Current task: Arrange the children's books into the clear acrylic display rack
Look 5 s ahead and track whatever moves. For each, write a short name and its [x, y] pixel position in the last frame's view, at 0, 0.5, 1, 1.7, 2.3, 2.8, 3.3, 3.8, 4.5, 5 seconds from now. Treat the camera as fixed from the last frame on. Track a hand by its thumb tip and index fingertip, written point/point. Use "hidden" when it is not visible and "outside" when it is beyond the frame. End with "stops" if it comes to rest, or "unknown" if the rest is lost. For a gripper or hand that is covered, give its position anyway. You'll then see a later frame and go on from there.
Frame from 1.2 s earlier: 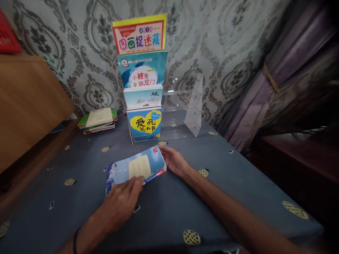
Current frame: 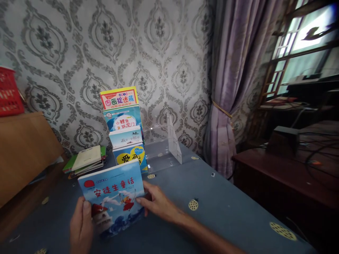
blue Andersen fairy tales book: [114, 199] [111, 197] [126, 183] [160, 125] [162, 101] [161, 105] [163, 108] [162, 110] [164, 88] [161, 96]
left hand: [89, 200]/[94, 205] [85, 208]/[85, 205] unknown
right hand: [134, 201]/[132, 194] [131, 187]/[129, 184] [144, 171]/[147, 170] [178, 119]/[176, 116] [174, 99]/[174, 93] [173, 103]/[173, 96] [173, 108]/[174, 102] [174, 108]/[175, 102] [174, 88]/[176, 81] [172, 97]/[173, 90]

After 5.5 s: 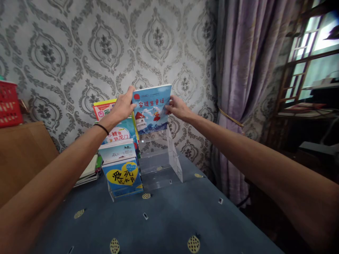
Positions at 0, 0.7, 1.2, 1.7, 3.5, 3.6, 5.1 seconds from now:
blue Andersen fairy tales book: [151, 110] [150, 109] [151, 117] stops
left hand: [134, 106]/[138, 95] [134, 98]/[134, 93] [136, 104]/[135, 102] [135, 102]/[135, 102] [131, 101]/[135, 103] [130, 102]/[135, 103] [134, 104]/[137, 104]
right hand: [163, 108]/[165, 102] [161, 106]/[164, 102] [162, 113]/[163, 108] [162, 113]/[162, 110] [163, 116]/[161, 119] stops

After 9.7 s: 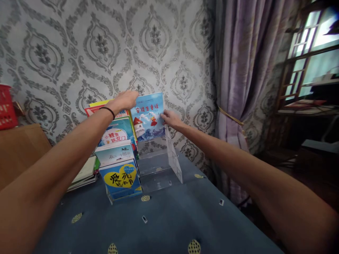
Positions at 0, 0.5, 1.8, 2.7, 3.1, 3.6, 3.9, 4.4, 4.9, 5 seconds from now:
left hand: [134, 102]/[136, 100] [134, 102]/[137, 100] [133, 103]/[136, 101] [134, 103]/[135, 103] [135, 103]/[136, 103] [137, 102]/[137, 101] [136, 102]/[137, 102] [135, 104]/[136, 103] [127, 95]/[131, 95] [118, 96]/[123, 96]
right hand: [160, 115]/[159, 118] [160, 115]/[160, 118] [161, 117]/[160, 118] [161, 117]/[161, 120] [162, 117]/[161, 119] [161, 117]/[161, 119] [159, 118]/[161, 119] [158, 120]/[160, 120] [163, 122]/[164, 120] [165, 125]/[166, 122]

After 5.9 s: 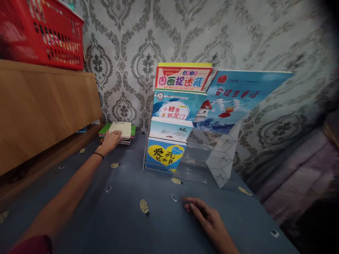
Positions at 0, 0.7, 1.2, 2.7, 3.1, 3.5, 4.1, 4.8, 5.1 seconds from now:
cream and green paperback book: [120, 130] [115, 158] [133, 204] [134, 209] [135, 213] [136, 234] outside [158, 208] [155, 211]
left hand: [121, 138]/[122, 134] [121, 176]/[132, 160] [156, 246]/[172, 216] [123, 176]/[129, 172] [120, 180]/[124, 176] [116, 197]/[119, 188] outside [137, 180]/[135, 171] [130, 184]/[127, 176]
right hand: [190, 202]/[182, 200] [190, 204]/[182, 202] [189, 205]/[182, 202] [144, 212]/[146, 193] [137, 253]/[146, 209] outside/[144, 241] outside [182, 193]/[177, 201] [183, 202]/[183, 197]

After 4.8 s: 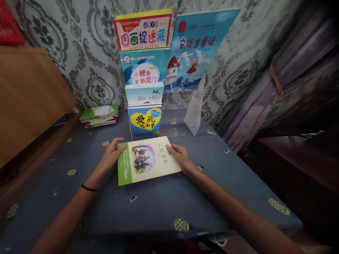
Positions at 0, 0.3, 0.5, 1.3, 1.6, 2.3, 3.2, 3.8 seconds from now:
cream and green paperback book: [148, 159] [148, 164] [147, 164] [148, 165] [147, 164] [145, 164] [148, 181] [151, 179]
left hand: [127, 145]/[125, 141] [123, 152]/[120, 148] [134, 156]/[138, 150] [139, 160]/[141, 151] [162, 169]/[161, 154] [130, 158]/[129, 149] [131, 187]/[126, 181] [145, 190]/[144, 184]
right hand: [164, 144]/[163, 152] [168, 151]/[168, 148] [145, 158]/[143, 150] [163, 151]/[161, 144] [164, 152]/[160, 145] [162, 154]/[160, 151] [140, 207]/[139, 184] [155, 162]/[155, 151]

